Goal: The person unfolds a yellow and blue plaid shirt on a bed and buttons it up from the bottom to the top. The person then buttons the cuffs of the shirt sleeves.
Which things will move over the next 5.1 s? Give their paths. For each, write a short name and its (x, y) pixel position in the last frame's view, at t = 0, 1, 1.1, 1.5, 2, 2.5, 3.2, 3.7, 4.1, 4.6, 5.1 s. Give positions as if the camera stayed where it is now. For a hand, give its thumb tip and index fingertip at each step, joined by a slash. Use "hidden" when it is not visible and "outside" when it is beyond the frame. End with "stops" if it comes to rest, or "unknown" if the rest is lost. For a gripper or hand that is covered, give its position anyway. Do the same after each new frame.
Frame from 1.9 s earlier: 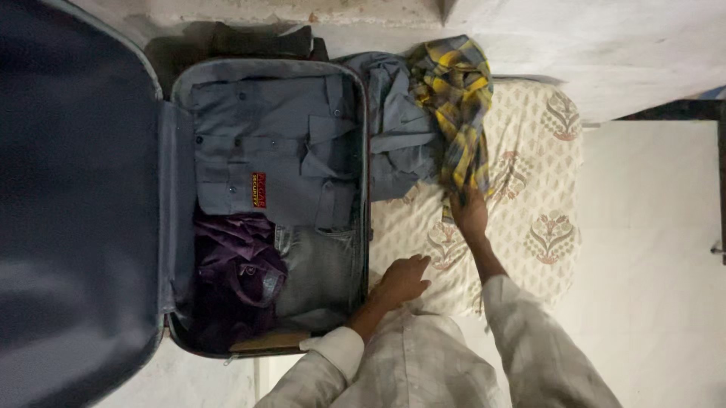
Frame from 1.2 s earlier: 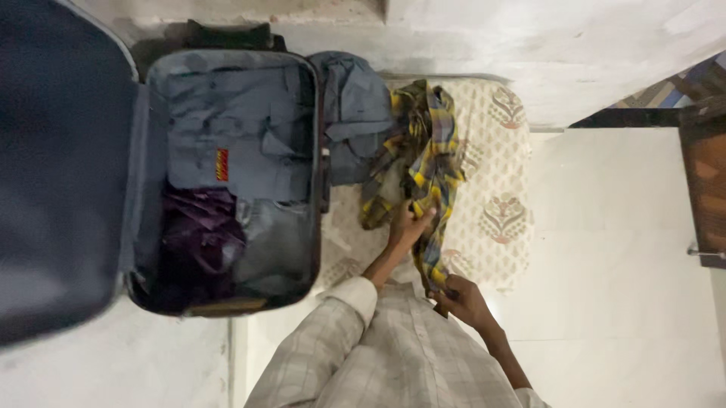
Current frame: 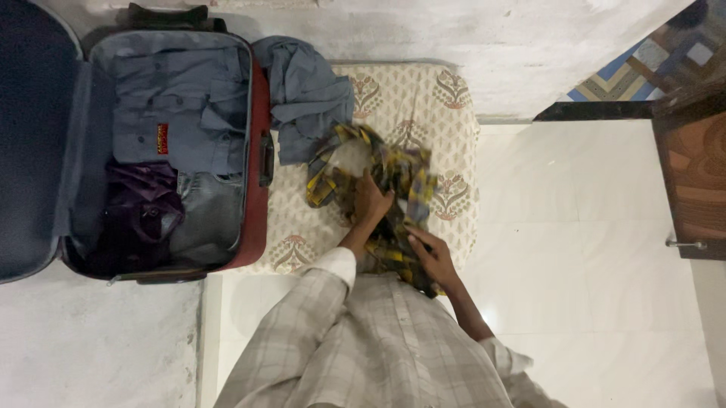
yellow and blue plaid shirt: (391, 187) (415, 171) (417, 173) (425, 170) (441, 182) (451, 175) (436, 174) (432, 171) stops
left hand: (391, 187)/(366, 166) (310, 99)/(305, 103) (319, 121)/(309, 120) (347, 181)/(333, 158) (397, 160)/(392, 152) (431, 221)/(434, 209) (428, 206)/(424, 205) (420, 207)/(418, 206) (446, 208)/(443, 212) (445, 215)/(446, 219) (441, 216)/(440, 220)
right hand: (411, 240)/(407, 228) (509, 213)/(511, 204) (487, 214)/(489, 205) (470, 224)/(477, 221) (475, 241)/(479, 237) (480, 224)/(494, 223) (464, 218)/(471, 215) (458, 219)/(459, 216) (461, 221)/(464, 212) (456, 219)/(457, 210) (451, 218)/(448, 217)

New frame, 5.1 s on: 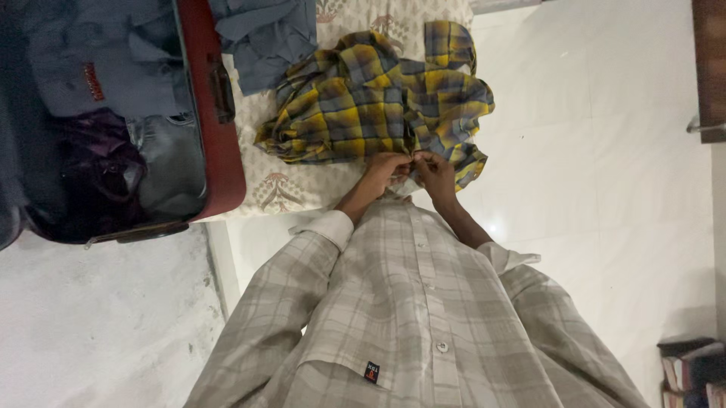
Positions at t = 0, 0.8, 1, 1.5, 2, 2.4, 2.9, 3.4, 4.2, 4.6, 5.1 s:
yellow and blue plaid shirt: (388, 102) (394, 96) (396, 96) (399, 100) (403, 108) (397, 106) (401, 106) (401, 111) (388, 101) (381, 107) (378, 108)
left hand: (408, 156)/(408, 161) (406, 152)/(410, 153) (406, 153)/(410, 152) (419, 140)/(419, 138) (425, 142)/(424, 144) (426, 143)/(425, 147) (432, 139)/(430, 143) (386, 146)/(386, 145) (382, 142)/(385, 131) (381, 164)/(375, 154) (400, 153)/(398, 143)
right hand: (418, 158)/(415, 157) (412, 162)/(419, 153) (412, 163)/(418, 155) (413, 165)/(427, 151) (431, 159)/(441, 150) (428, 154)/(434, 147) (423, 158)/(441, 145) (443, 149)/(451, 142) (436, 157)/(433, 155) (452, 135)/(440, 132) (412, 126)/(410, 126)

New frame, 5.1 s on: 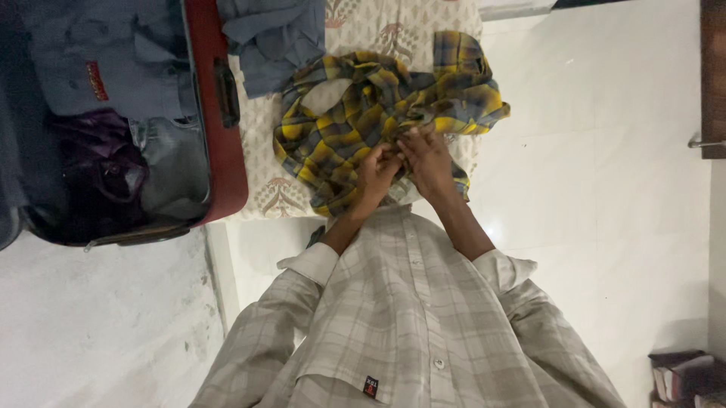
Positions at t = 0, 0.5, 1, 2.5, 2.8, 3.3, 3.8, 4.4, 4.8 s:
yellow and blue plaid shirt: (380, 111) (378, 126) (371, 125) (386, 129) (387, 125) (394, 125) (395, 128) (398, 125) (386, 129)
left hand: (400, 157)/(399, 147) (390, 158)/(390, 156) (393, 165)/(388, 155) (323, 179)/(322, 170) (346, 180)/(342, 176) (386, 184)/(384, 178) (396, 187)/(388, 175) (355, 76)/(349, 70) (382, 165)/(376, 161)
right hand: (414, 131)/(412, 130) (398, 176)/(401, 160) (402, 170)/(401, 167) (475, 185)/(467, 189) (468, 187)/(459, 189) (475, 182)/(466, 186) (468, 182)/(455, 183) (495, 106)/(482, 108) (418, 167)/(419, 168)

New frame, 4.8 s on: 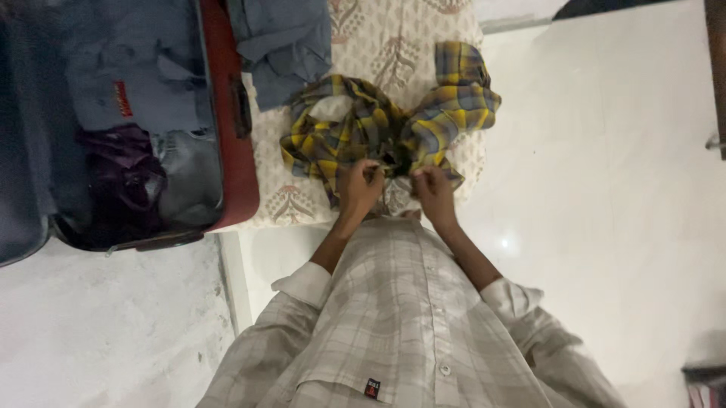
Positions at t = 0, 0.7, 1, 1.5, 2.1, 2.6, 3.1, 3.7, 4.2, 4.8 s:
yellow and blue plaid shirt: (388, 130) (387, 126) (379, 124) (379, 120) (377, 121) (374, 123) (369, 124) (363, 132) (365, 115) (378, 112)
left hand: (383, 167)/(377, 163) (389, 165)/(386, 161) (392, 165)/(390, 162) (397, 162)/(397, 159) (393, 162)/(392, 157) (392, 167)/(393, 165) (390, 171)/(389, 170) (382, 205)/(380, 206) (399, 152)/(385, 154) (382, 151)/(376, 156)
right hand: (419, 169)/(421, 170) (410, 166)/(407, 167) (407, 170)/(406, 166) (403, 169)/(403, 160) (405, 166)/(400, 166) (396, 171)/(397, 171) (401, 169)/(403, 168) (414, 155)/(404, 150) (421, 175)/(422, 170) (413, 159)/(411, 152)

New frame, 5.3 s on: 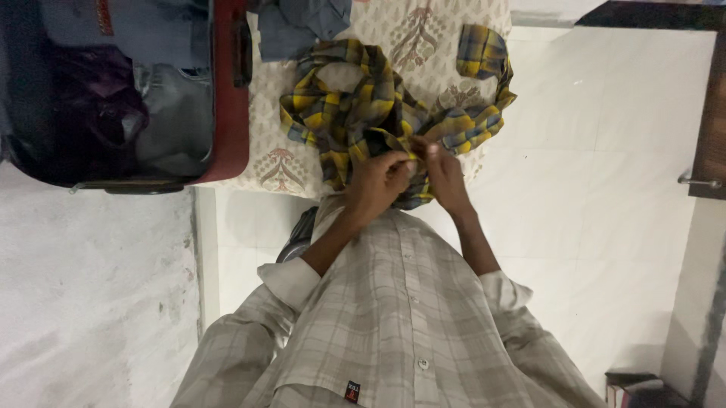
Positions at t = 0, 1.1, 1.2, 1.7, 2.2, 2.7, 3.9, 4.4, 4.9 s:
yellow and blue plaid shirt: (383, 122) (385, 138) (384, 135) (384, 138) (382, 138) (387, 134) (400, 135) (399, 138) (472, 148)
left hand: (411, 167)/(409, 159) (398, 157)/(399, 165) (389, 153)/(384, 166) (377, 112)/(384, 109) (361, 97)/(369, 90) (352, 81)/(363, 80) (373, 96)/(384, 95) (362, 112)/(361, 126) (453, 94)/(467, 63)
right hand: (427, 146)/(416, 139) (472, 144)/(457, 139) (465, 144)/(448, 142) (432, 164)/(431, 159) (435, 158)/(421, 153) (434, 171)/(427, 165) (443, 173)/(455, 145) (507, 120)/(501, 112) (644, 129)/(638, 113)

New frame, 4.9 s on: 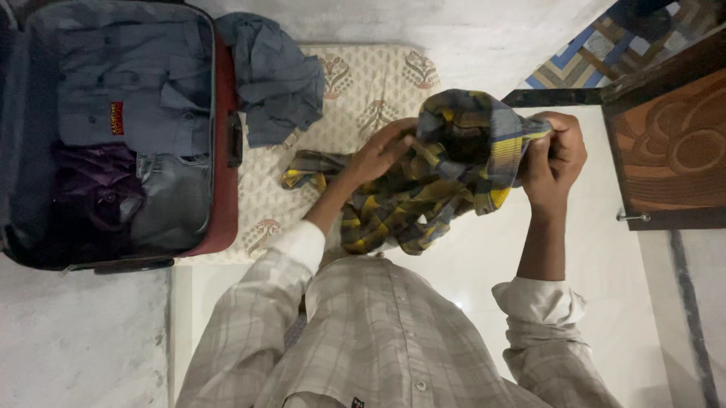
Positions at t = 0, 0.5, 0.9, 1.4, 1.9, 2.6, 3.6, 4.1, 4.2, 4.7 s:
yellow and blue plaid shirt: (431, 176) (428, 146) (380, 97) (327, 84) (326, 62) (385, 176) (382, 195) (364, 217) (354, 227) (336, 268)
left hand: (409, 141)/(416, 121) (356, 72)/(351, 73) (299, 48)/(279, 27) outside outside (161, 196)/(156, 171) (332, 125)/(329, 109) (337, 308)/(333, 276) (321, 319)/(323, 292) (280, 382)/(286, 366)
right hand: (542, 131)/(536, 124) (552, 114)/(550, 113) (527, 75)/(538, 77) (448, 9)/(462, 17) outside (580, 100)/(573, 110) (447, 150)/(462, 135) (395, 279)/(412, 259) (393, 288)/(409, 268) (385, 350)/(409, 324)

